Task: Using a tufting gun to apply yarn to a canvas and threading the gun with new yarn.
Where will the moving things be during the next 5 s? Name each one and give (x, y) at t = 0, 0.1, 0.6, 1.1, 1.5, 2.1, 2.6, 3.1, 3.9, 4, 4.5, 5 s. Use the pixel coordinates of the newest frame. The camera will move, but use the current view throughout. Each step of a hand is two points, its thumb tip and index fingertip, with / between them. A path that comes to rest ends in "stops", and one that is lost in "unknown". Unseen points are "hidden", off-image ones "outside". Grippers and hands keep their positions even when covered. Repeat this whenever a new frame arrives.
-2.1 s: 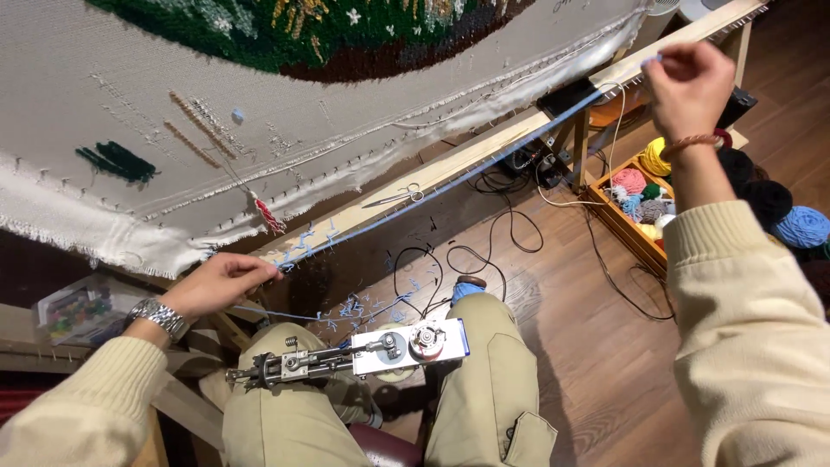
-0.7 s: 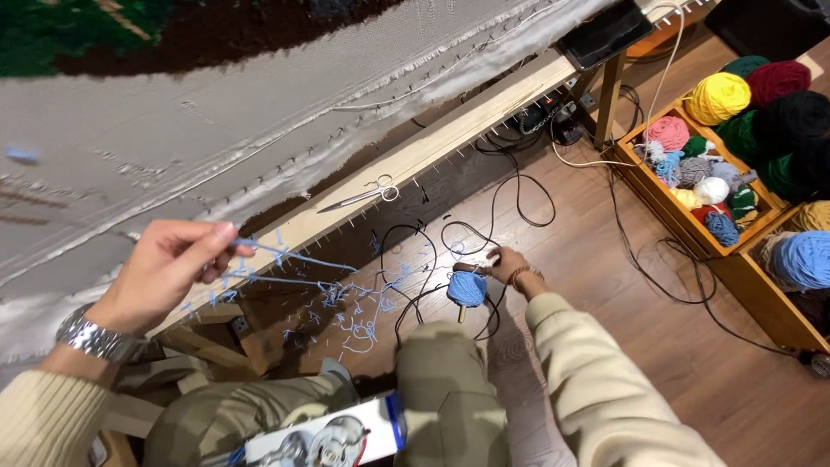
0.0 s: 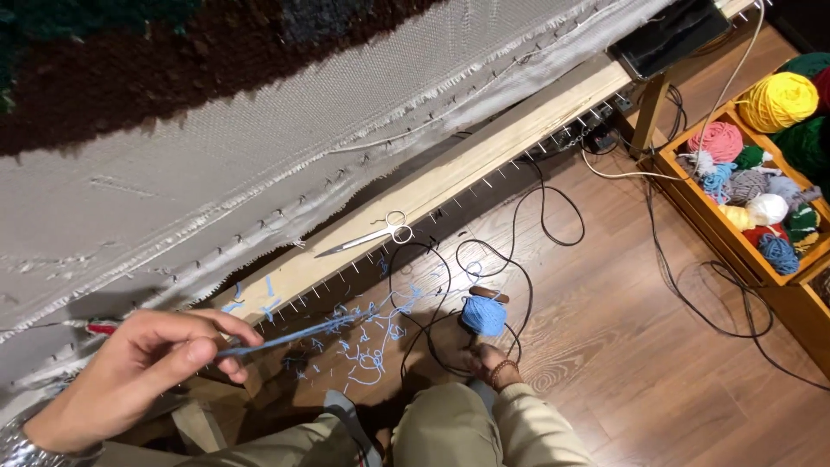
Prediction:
blue yarn ball on wooden spindle: (484, 314) (486, 308) (497, 278) (460, 314) outside outside outside hidden hidden hidden hidden hidden
loose blue yarn strand: (292, 337) (291, 338) (304, 384) (301, 437) outside outside outside outside outside outside outside outside
left hand: (213, 343)/(243, 377) (210, 340)/(233, 374) (297, 374)/(296, 384) (328, 393)/(343, 343) outside/(370, 360) outside/(185, 426) outside unknown
right hand: (467, 356)/(465, 355) (473, 331)/(466, 340) (518, 302)/(527, 316) (512, 363)/(502, 337) outside/(474, 435) outside outside outside (825, 400)/outside (758, 412)/outside outside (716, 294)/(731, 309)

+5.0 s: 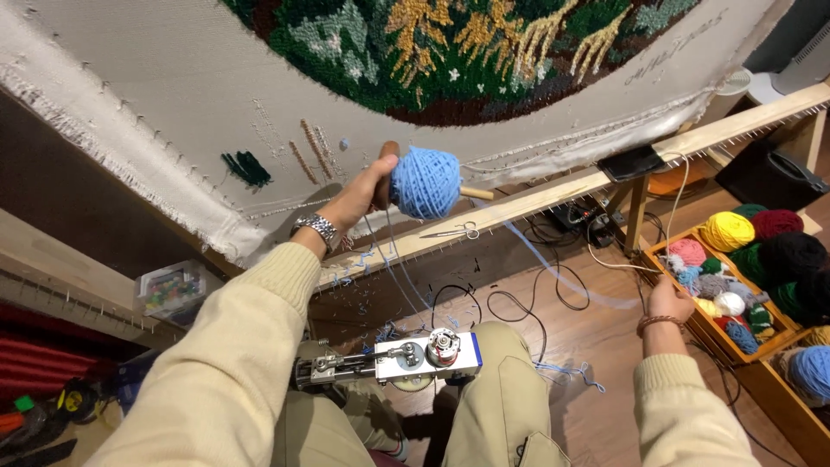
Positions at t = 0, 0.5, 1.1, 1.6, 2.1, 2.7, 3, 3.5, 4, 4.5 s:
blue yarn ball on wooden spindle: (423, 182) (465, 208) (454, 222) (411, 184) (457, 206) (432, 185) (445, 193) (454, 205) (413, 187) (468, 203)
loose blue yarn strand: (401, 266) (432, 273) (430, 278) (396, 263) (417, 277) (410, 270) (423, 272) (428, 280) (408, 271) (436, 281)
left hand: (409, 146)/(407, 196) (445, 180)/(437, 211) (429, 187)/(423, 212) (388, 161)/(386, 182) (438, 185)/(438, 200) (417, 166)/(418, 179) (427, 167)/(415, 202) (439, 188)/(431, 201) (383, 162)/(377, 185) (445, 176)/(433, 209)
right hand: (657, 273)/(671, 292) (487, 237)/(481, 232) (471, 241)/(463, 244) (617, 287)/(619, 299) (547, 247)/(559, 227) (610, 235)/(611, 250) (603, 263)/(612, 259) (542, 228)/(538, 234) (690, 329)/(693, 337) (508, 254)/(497, 242)

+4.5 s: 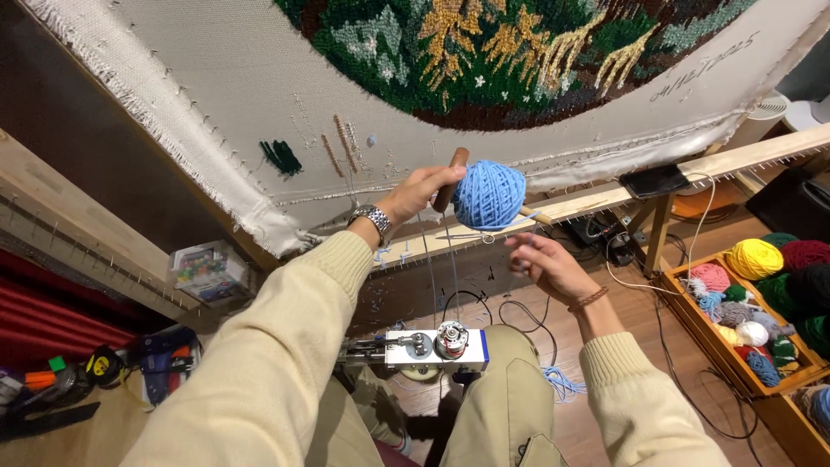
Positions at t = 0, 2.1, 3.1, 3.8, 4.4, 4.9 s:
blue yarn ball on wooden spindle: (488, 195) (443, 189) (424, 201) (473, 217) (463, 212) (438, 192)
loose blue yarn strand: (453, 266) (416, 271) (409, 271) (442, 280) (432, 274) (426, 264)
left hand: (469, 168)/(454, 199) (428, 163)/(422, 196) (404, 178)/(406, 194) (459, 188)/(445, 218) (452, 195)/(449, 195) (411, 167)/(403, 190)
right hand: (523, 252)/(513, 240) (645, 318)/(643, 309) (645, 315)/(651, 323) (572, 242)/(562, 238) (568, 251)/(563, 261) (726, 377)/(736, 387)

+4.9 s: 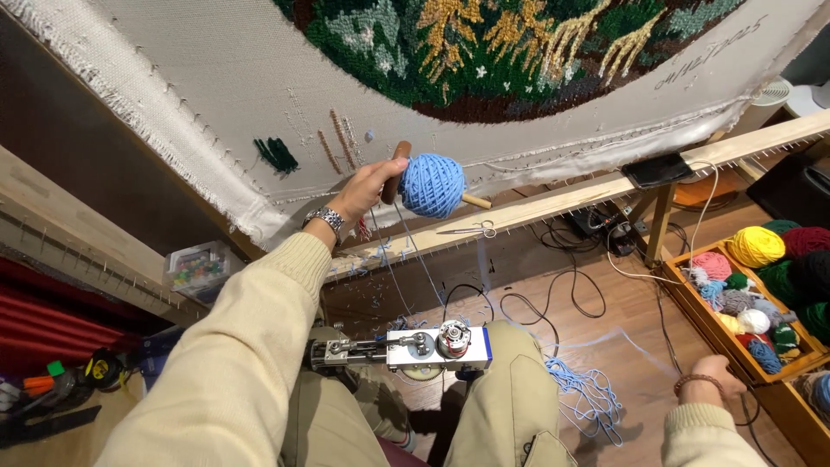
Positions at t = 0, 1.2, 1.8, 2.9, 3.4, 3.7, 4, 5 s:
blue yarn ball on wooden spindle: (431, 185) (519, 221) (539, 190) stops
loose blue yarn strand: (420, 259) (417, 271) (409, 258) (432, 231) (494, 239) (454, 248) (448, 219) (431, 226)
left hand: (402, 161)/(395, 184) (432, 238)/(428, 217) (391, 230)/(404, 222) (424, 205)/(429, 193) (333, 231)/(327, 245) (416, 214)/(411, 225) (431, 218)/(426, 228) (400, 230)/(400, 232)
right hand: (723, 363)/(733, 373) (544, 206)/(545, 202) (546, 171)/(550, 172) (434, 210)/(429, 212) (661, 235)/(657, 249) (518, 217)/(517, 212) (468, 223)/(468, 248) (460, 225)/(458, 242)

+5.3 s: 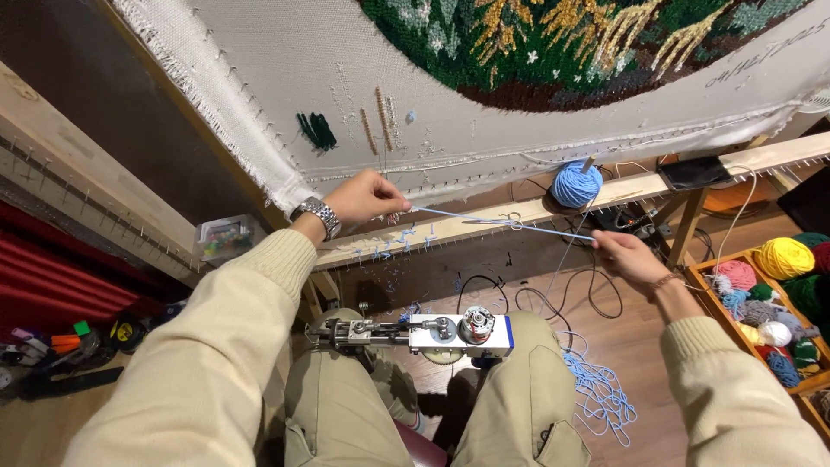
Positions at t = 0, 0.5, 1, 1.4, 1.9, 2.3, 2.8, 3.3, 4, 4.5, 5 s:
loose blue yarn strand: (503, 223) (519, 246) (459, 235) (487, 219) (434, 243) (384, 307) (380, 306) (377, 308) (356, 302) (334, 273) (328, 312)
wire threader with red and white tassel: (387, 189) (387, 189) (387, 189) (390, 201) (371, 204) (365, 246) (357, 298) (370, 301) (345, 318) (329, 329) (333, 326)
left hand: (405, 213)/(407, 215) (412, 207)/(408, 219) (458, 213)/(460, 207) (390, 139)/(375, 139) (379, 154)/(381, 146) (325, 253)/(332, 240) (346, 307)/(357, 298) (364, 319)/(373, 302) (296, 300)/(322, 297) (304, 347)/(313, 333) (311, 342)/(316, 328)
right hand: (593, 234)/(592, 251) (628, 277)/(627, 294) (458, 222)/(447, 213) (487, 213)/(480, 216) (443, 247)/(435, 244) (395, 311)/(392, 310) (392, 310)/(390, 310) (390, 311)/(386, 310) (357, 309)/(361, 307) (330, 284)/(331, 271) (325, 314)/(322, 313)

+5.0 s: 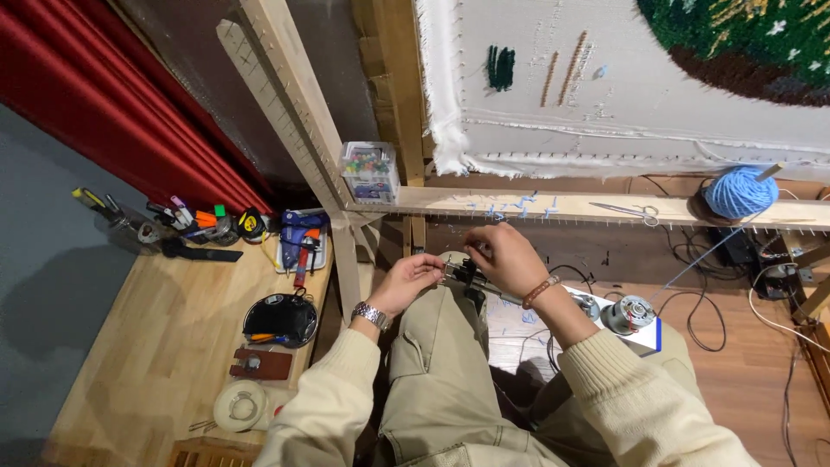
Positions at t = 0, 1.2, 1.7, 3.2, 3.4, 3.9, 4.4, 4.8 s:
loose blue yarn strand: (472, 250) (483, 236) (477, 251) (472, 253) (466, 257) (457, 262) (448, 267) (456, 248)
wire threader with red and white tassel: (445, 269) (465, 249) (469, 249) (445, 269) (437, 275) (434, 279) (406, 293) (357, 294)
left hand: (438, 275)/(444, 263) (462, 251)/(467, 241) (473, 248)/(475, 237) (439, 282)/(443, 266) (432, 281)/(437, 272) (430, 283)/(436, 276) (398, 292)/(402, 288) (355, 294)/(358, 292)
right hand: (470, 251)/(464, 250) (490, 240)/(483, 230) (480, 252)/(474, 246) (475, 253)/(471, 250) (468, 259)/(465, 255) (460, 258)/(461, 259) (458, 263)/(456, 263) (466, 249)/(461, 247)

